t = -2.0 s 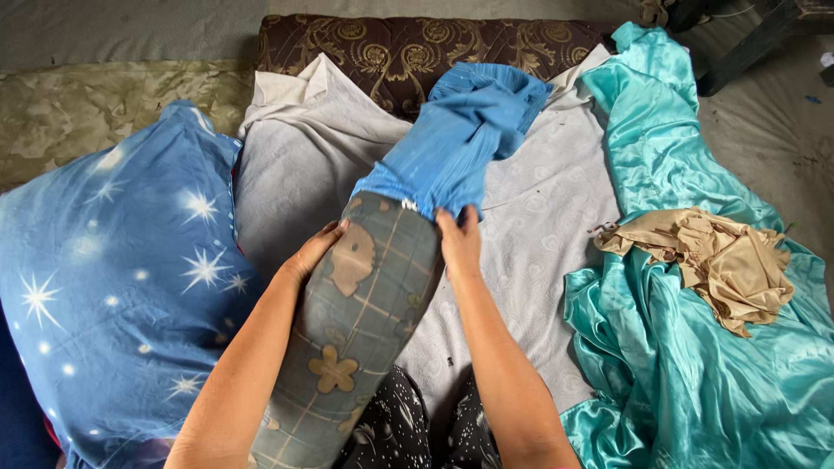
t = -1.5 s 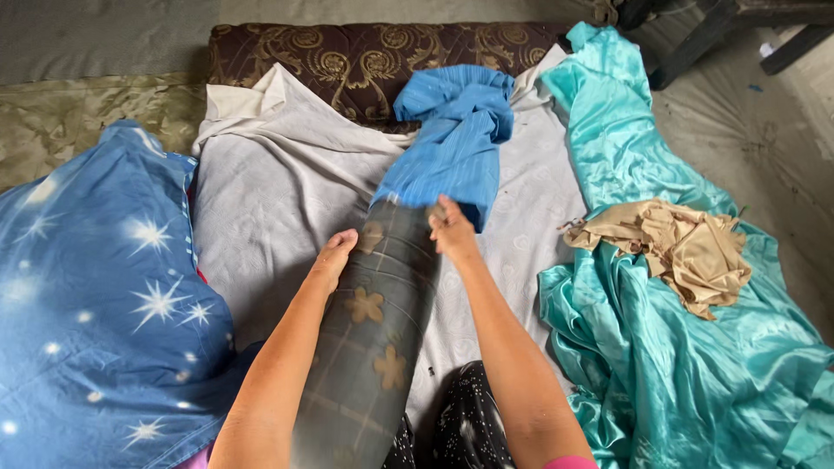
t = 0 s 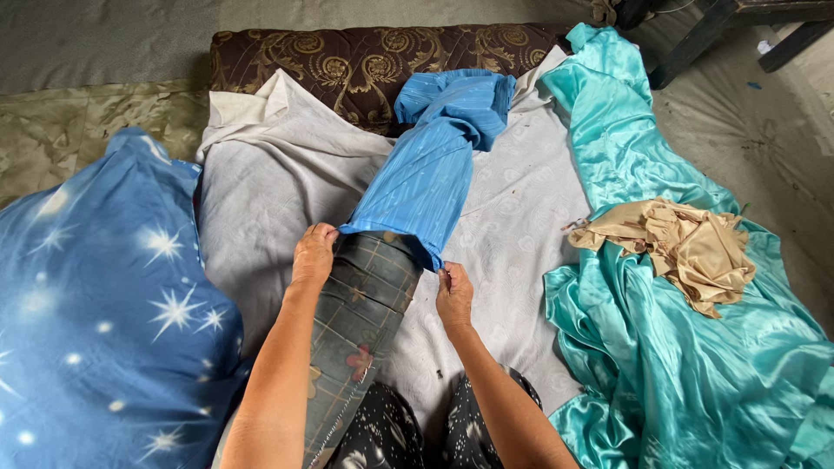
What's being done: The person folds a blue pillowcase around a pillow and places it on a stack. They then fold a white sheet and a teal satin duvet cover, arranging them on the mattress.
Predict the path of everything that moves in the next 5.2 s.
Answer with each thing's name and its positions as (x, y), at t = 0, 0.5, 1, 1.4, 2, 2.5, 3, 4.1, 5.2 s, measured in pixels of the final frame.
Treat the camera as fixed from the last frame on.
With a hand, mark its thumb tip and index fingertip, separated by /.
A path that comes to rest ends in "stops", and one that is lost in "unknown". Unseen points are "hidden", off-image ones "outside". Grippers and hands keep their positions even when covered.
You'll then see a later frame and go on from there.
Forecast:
grey plaid bolster pillow: (356, 326) (337, 364) (361, 333) (422, 351) (430, 391) (433, 424) (426, 413) (412, 366) (420, 384)
blue striped pillowcase: (433, 163) (423, 188) (408, 130) (412, 156) (422, 179) (414, 208) (411, 199) (392, 180) (390, 198)
left hand: (334, 231)/(332, 232) (327, 277)/(323, 274) (327, 221)/(326, 223) (372, 261)/(358, 265) (392, 277)/(384, 285) (376, 311)/(369, 313) (379, 305)/(365, 297) (367, 280)/(339, 264) (381, 345)/(356, 306)
right hand: (441, 271)/(441, 268) (400, 302)/(411, 301) (424, 198)/(432, 201) (437, 237)/(449, 230) (467, 272)/(473, 269) (455, 313)/(458, 310) (449, 289)/(445, 290) (445, 257)/(439, 261) (442, 267)/(439, 255)

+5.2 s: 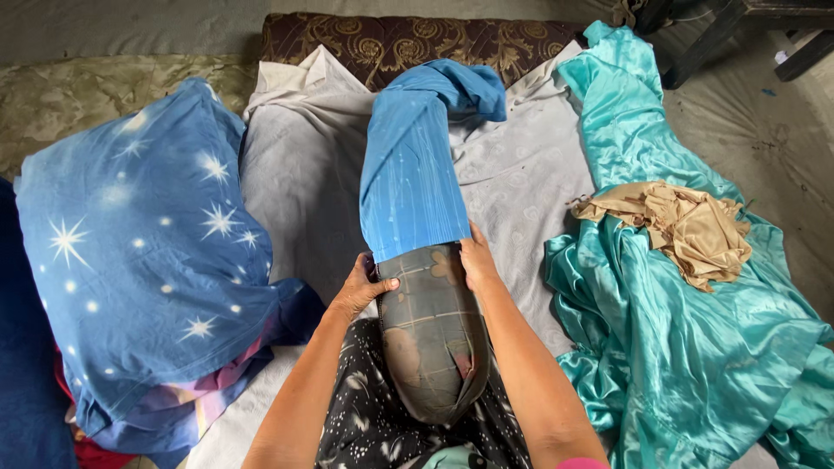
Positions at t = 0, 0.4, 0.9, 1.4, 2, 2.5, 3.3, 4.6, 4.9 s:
grey plaid bolster pillow: (431, 326) (423, 334) (424, 329) (430, 350) (426, 323) (434, 324) (429, 342) (426, 282) (432, 307)
blue striped pillowcase: (417, 159) (388, 155) (394, 155) (403, 178) (402, 134) (424, 140) (421, 162) (412, 128) (416, 151)
left hand: (400, 284)/(379, 255) (361, 284)/(349, 252) (356, 258)/(353, 260) (360, 282)/(356, 286) (387, 252)/(373, 235) (404, 237)/(401, 233) (399, 274)/(376, 265) (396, 230)/(377, 200) (391, 254)/(379, 236)
right hand: (458, 224)/(456, 216) (398, 254)/(404, 243) (451, 217)/(446, 216) (452, 263)/(464, 256) (427, 212)/(426, 202) (469, 233)/(471, 227) (466, 272)/(480, 253) (442, 204)/(452, 186) (442, 225)/(452, 208)

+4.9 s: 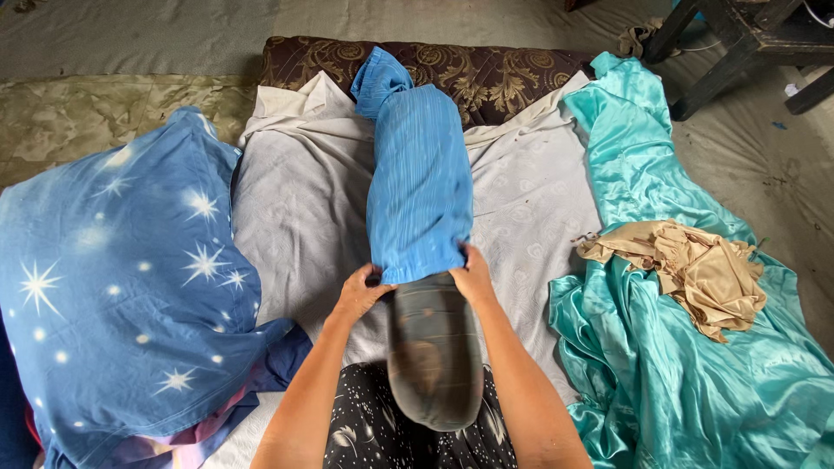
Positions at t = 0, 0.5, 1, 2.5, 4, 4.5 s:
grey plaid bolster pillow: (433, 347) (430, 362) (426, 367) (398, 363) outside outside
blue striped pillowcase: (420, 180) (421, 192) (412, 201) (389, 196) outside (376, 3)
left hand: (391, 288)/(378, 267) (391, 307)/(385, 300) (396, 311)/(366, 294) (348, 326)/(335, 311) outside outside
right hand: (445, 259)/(456, 240) (466, 292)/(471, 292) (478, 312)/(491, 297) (429, 299)/(436, 291) outside outside

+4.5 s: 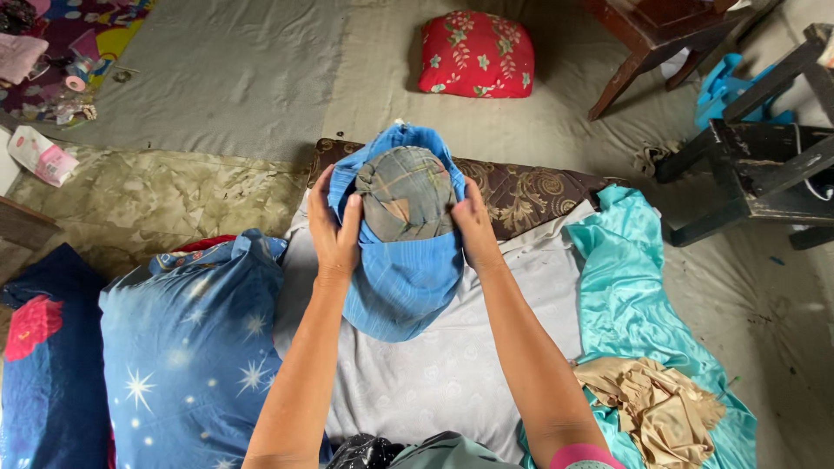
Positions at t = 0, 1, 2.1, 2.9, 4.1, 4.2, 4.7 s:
grey plaid bolster pillow: (404, 193) (292, 314) hidden hidden hidden hidden hidden
blue striped pillowcase: (399, 267) (342, 356) (337, 395) (335, 410) (369, 365) (398, 345) (461, 315)
left hand: (357, 197)/(332, 171) (219, 330)/(255, 300) (321, 405)/(300, 382) (256, 449)/(247, 450) (308, 388)/(296, 393) (336, 358)/(325, 359) (347, 377)/(325, 372)
right hand: (454, 202)/(452, 177) (327, 331)/(337, 286) (396, 349)/(422, 347) (363, 421)/(371, 424) (435, 306)/(447, 298) (468, 289)/(476, 282) (459, 350)/(467, 359)

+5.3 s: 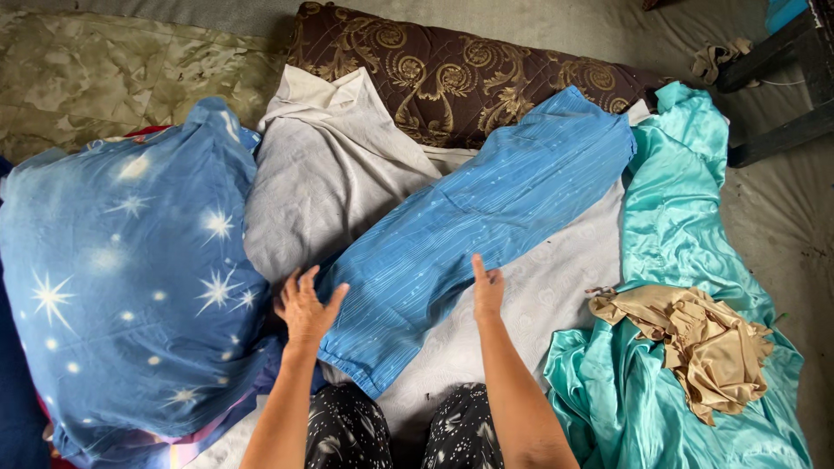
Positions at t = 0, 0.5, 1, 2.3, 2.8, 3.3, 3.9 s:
blue striped pillowcase: (469, 228) (453, 230) (449, 228) (110, 286) (27, 384) stops
left hand: (347, 292)/(316, 269) (392, 292)/(352, 250) (367, 271)/(355, 274) outside outside (188, 425)/(143, 409) (349, 384)/(335, 352)
right hand: (475, 258)/(483, 278) (502, 212)/(516, 220) (500, 217)/(511, 217) outside (164, 393)/(158, 351) (245, 368)/(254, 334) (456, 375)/(460, 359)

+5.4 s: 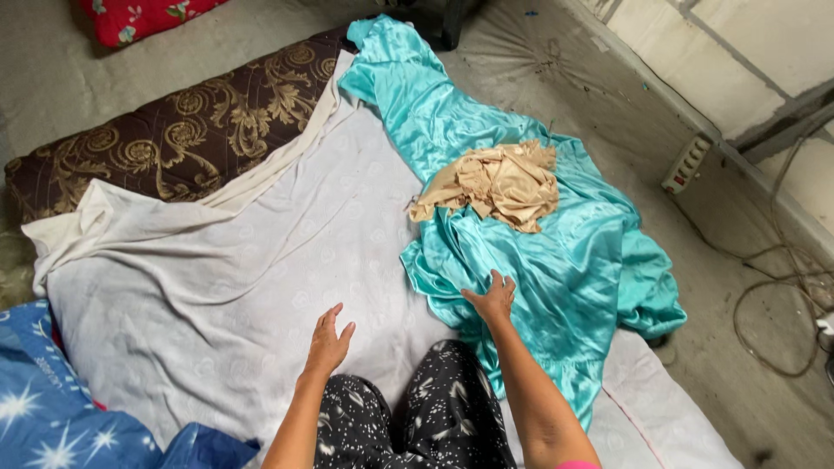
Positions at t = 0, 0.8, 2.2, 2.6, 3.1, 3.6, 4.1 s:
teal satin duvet cover: (534, 241) (542, 236) (464, 277) (438, 281) (454, 285) (461, 274) (443, 259)
beige satin cloth: (495, 185) (495, 185) (495, 185) (495, 185) (441, 212) (433, 215) (552, 174)
left hand: (352, 326)/(339, 304) (435, 278)/(412, 257) (143, 312)/(172, 298) (252, 319)/(200, 336) (355, 274)/(326, 256) (388, 293)/(367, 266) (364, 284)/(357, 277)
right hand: (462, 293)/(496, 271) (493, 259)/(495, 247) (326, 281)/(323, 269) (355, 295)/(356, 281) (435, 253)/(468, 217) (475, 228)/(477, 218) (540, 193)/(582, 199)

